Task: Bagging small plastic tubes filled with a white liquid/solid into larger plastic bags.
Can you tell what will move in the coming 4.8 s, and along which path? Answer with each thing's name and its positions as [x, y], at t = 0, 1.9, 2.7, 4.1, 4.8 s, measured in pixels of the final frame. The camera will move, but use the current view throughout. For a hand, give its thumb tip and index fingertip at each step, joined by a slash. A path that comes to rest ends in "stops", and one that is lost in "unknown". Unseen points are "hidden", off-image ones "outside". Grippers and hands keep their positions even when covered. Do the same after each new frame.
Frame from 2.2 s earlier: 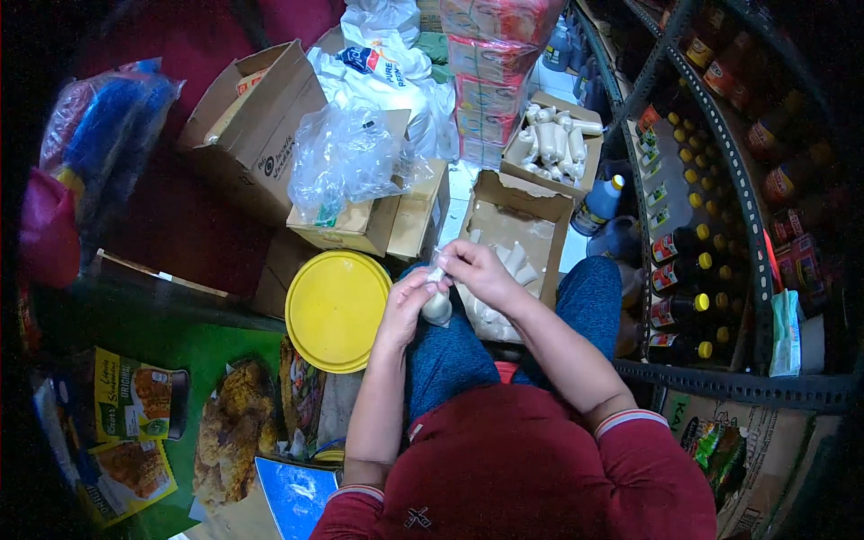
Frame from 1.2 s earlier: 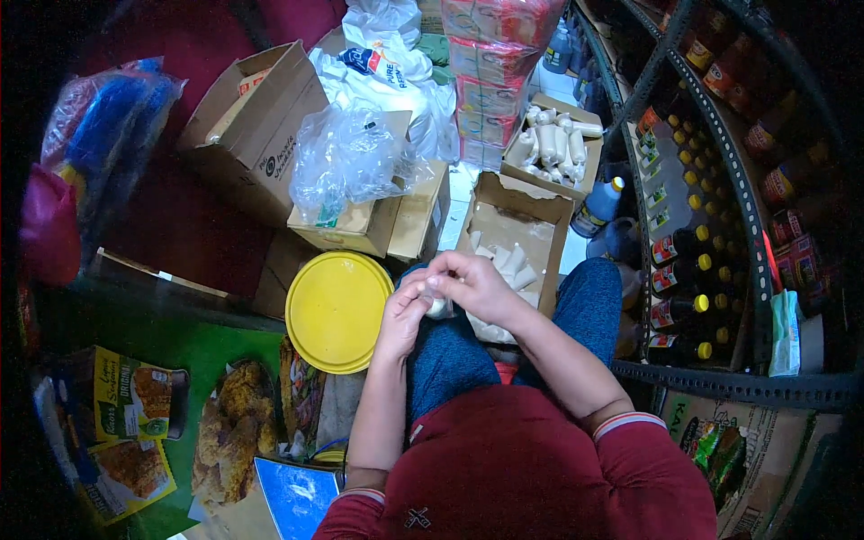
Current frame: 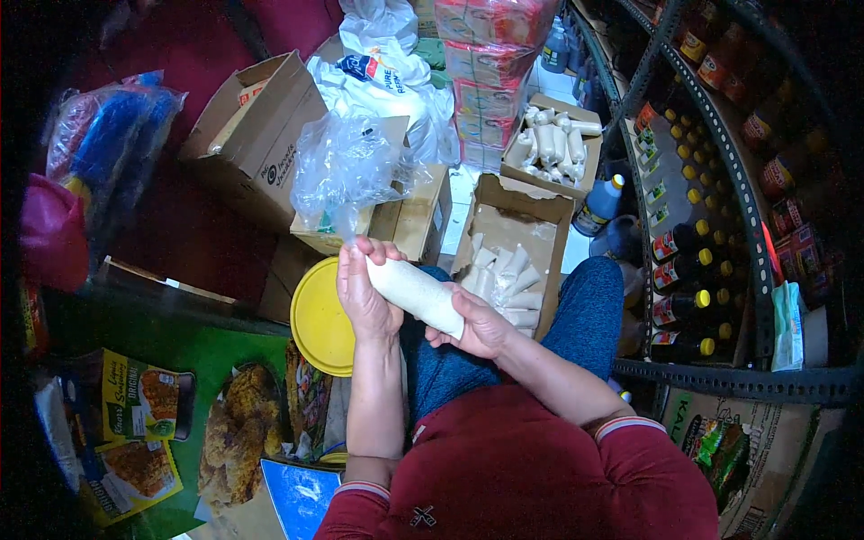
white-filled plastic tube packet: [416, 294] [449, 329] [556, 227] [417, 312] [410, 311]
left hand: [355, 246]/[370, 249] [460, 331]/[461, 324] [498, 267]/[506, 243] [403, 303]/[405, 295] [404, 315]/[405, 310]
right hand: [463, 291]/[426, 286] [475, 332]/[478, 341] [477, 296]/[461, 273] [417, 311]/[418, 300] [419, 313]/[420, 306]

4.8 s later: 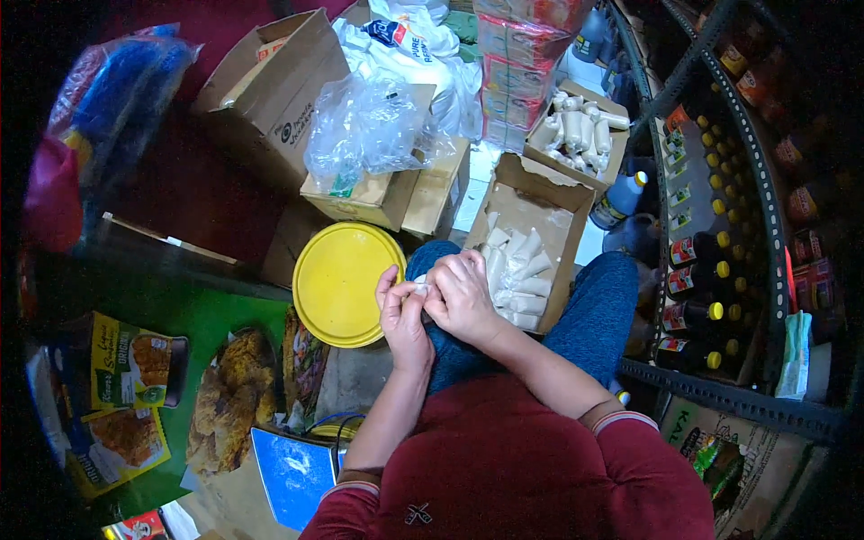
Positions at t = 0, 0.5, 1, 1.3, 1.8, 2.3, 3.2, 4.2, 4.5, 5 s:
white-filled plastic tube packet: [421, 288] [437, 293] [432, 285] [443, 279] [439, 275] [565, 241] [619, 140] stops
white-filled plastic tube packet: hidden hidden hidden hidden hidden hidden [550, 219] [534, 231] [557, 209] [459, 246]
left hand: [415, 291]/[417, 285] [425, 279]/[433, 276] [425, 275]/[431, 267] [442, 277]/[444, 270] [435, 263]/[437, 259] [510, 299]/[519, 273] [469, 296]/[470, 281] [465, 301]/[469, 284] [469, 300]/[471, 282] [458, 281]/[429, 231]
right hand: [432, 290]/[433, 283] [444, 287]/[444, 276] [438, 278]/[440, 271] [444, 258]/[445, 250] [463, 273]/[461, 247] [565, 241]/[554, 244] [617, 183]/[622, 183] [523, 263]/[523, 261] [549, 222]/[550, 224] [471, 248]/[470, 241]

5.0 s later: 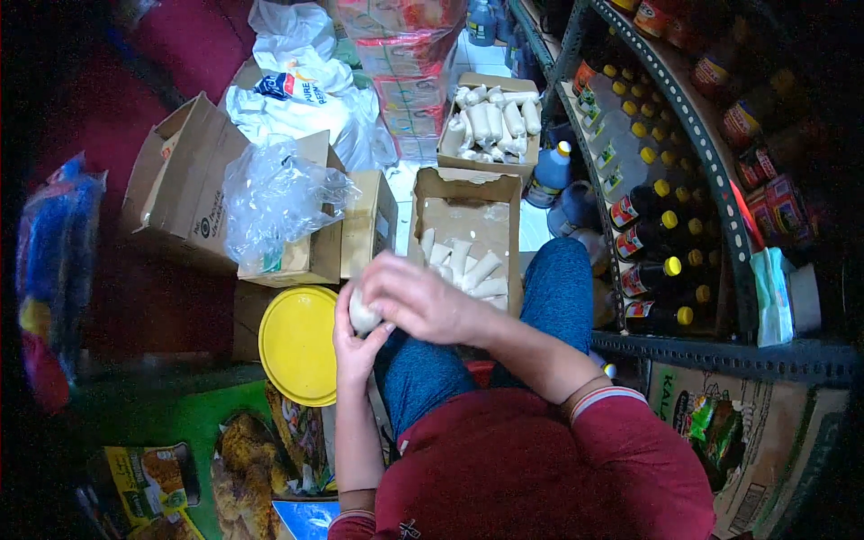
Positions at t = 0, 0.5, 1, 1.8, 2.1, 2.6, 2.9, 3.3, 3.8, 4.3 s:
white-filled plastic tube packet: [363, 310] [358, 364] [368, 357] [377, 342] [381, 347] [347, 370] [380, 386] [379, 370] [377, 376] [373, 362]
left hand: [393, 326]/[352, 286] [387, 343]/[368, 326] [403, 350]/[378, 327] [407, 349]/[389, 328] [411, 347]/[389, 321] [348, 348]/[349, 335] [353, 342]/[365, 348] [367, 361]/[368, 363] [371, 370]/[365, 377] [359, 339]/[363, 343]
right hand: [378, 306]/[375, 299] [369, 377]/[362, 362] [390, 369]/[388, 359] [396, 316]/[385, 302] [389, 339]/[379, 320] [350, 370]/[341, 363] [384, 381]/[362, 325] [368, 385]/[355, 343] [377, 385]/[352, 357] [377, 371]/[354, 324]

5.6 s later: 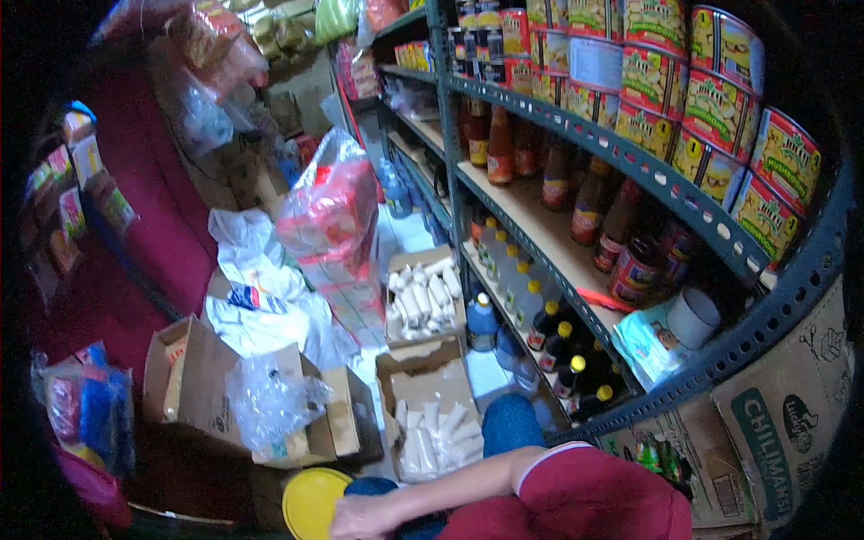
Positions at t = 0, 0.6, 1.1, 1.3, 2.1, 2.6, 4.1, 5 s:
white-filled plastic tube packet: hidden [377, 537] outside [378, 533] [374, 522] [364, 517] [364, 513] [361, 522]
left hand: [367, 502]/[337, 486] [374, 538]/[347, 522] unknown
right hand: outside/[357, 535] outside outside outside/[349, 539] [350, 517]/[343, 511] [341, 510]/[343, 508] [333, 509]/[331, 505] [330, 486]/[332, 488]

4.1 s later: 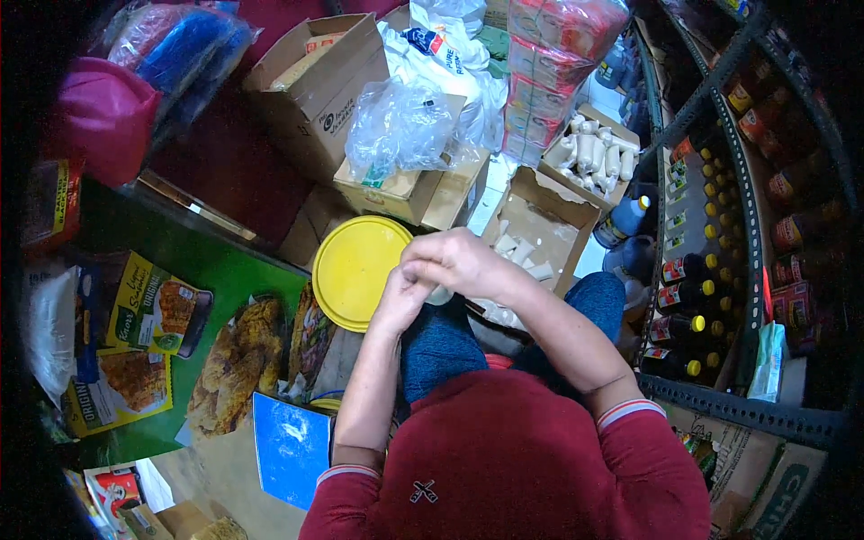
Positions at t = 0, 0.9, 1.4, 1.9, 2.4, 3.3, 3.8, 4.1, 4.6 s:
white-filled plastic tube packet: [437, 293] [427, 301] [430, 288] [420, 264] [426, 268] [446, 298] [428, 285] [531, 212] [428, 278]
left hand: [437, 275]/[439, 259] [417, 270]/[431, 275] [384, 242]/[399, 248] [350, 220]/[366, 222] [369, 232]/[381, 234] [453, 294]/[453, 287] [436, 272]/[432, 263] [461, 252]/[466, 235] [426, 275]/[427, 266]
right hand: [416, 267]/[414, 261] [432, 239]/[430, 243] [477, 230]/[444, 247] [454, 287]/[440, 248] [456, 295]/[458, 247] [462, 297]/[468, 308] [479, 272]/[474, 267] [458, 272]/[450, 259] [434, 270]/[436, 269]

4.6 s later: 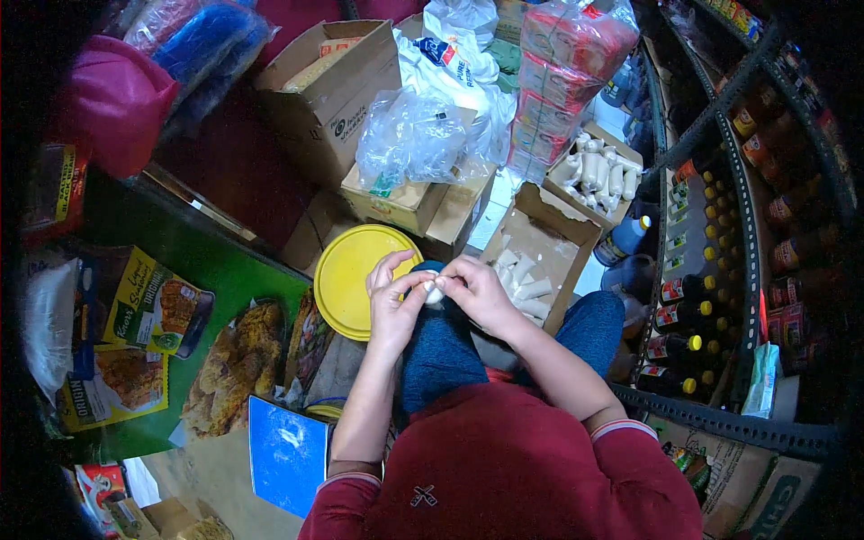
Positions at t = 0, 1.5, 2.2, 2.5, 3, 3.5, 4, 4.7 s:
white-filled plastic tube packet: [433, 293] [437, 293] [437, 290] [440, 294] [509, 305] [620, 174] [619, 172] hidden
left hand: [431, 290]/[433, 281] [429, 274]/[436, 275] [437, 284]/[438, 279] [437, 292]/[437, 288] [500, 337]/[511, 315] [467, 287]/[469, 270] [466, 284]/[470, 272] [460, 291]/[465, 277]
right hand: [440, 285]/[442, 284] [448, 280]/[448, 273] [442, 266]/[443, 256] [452, 257]/[452, 247] [512, 294]/[496, 297] [607, 180]/[623, 177] [589, 214]/[599, 205] [492, 307]/[485, 303]

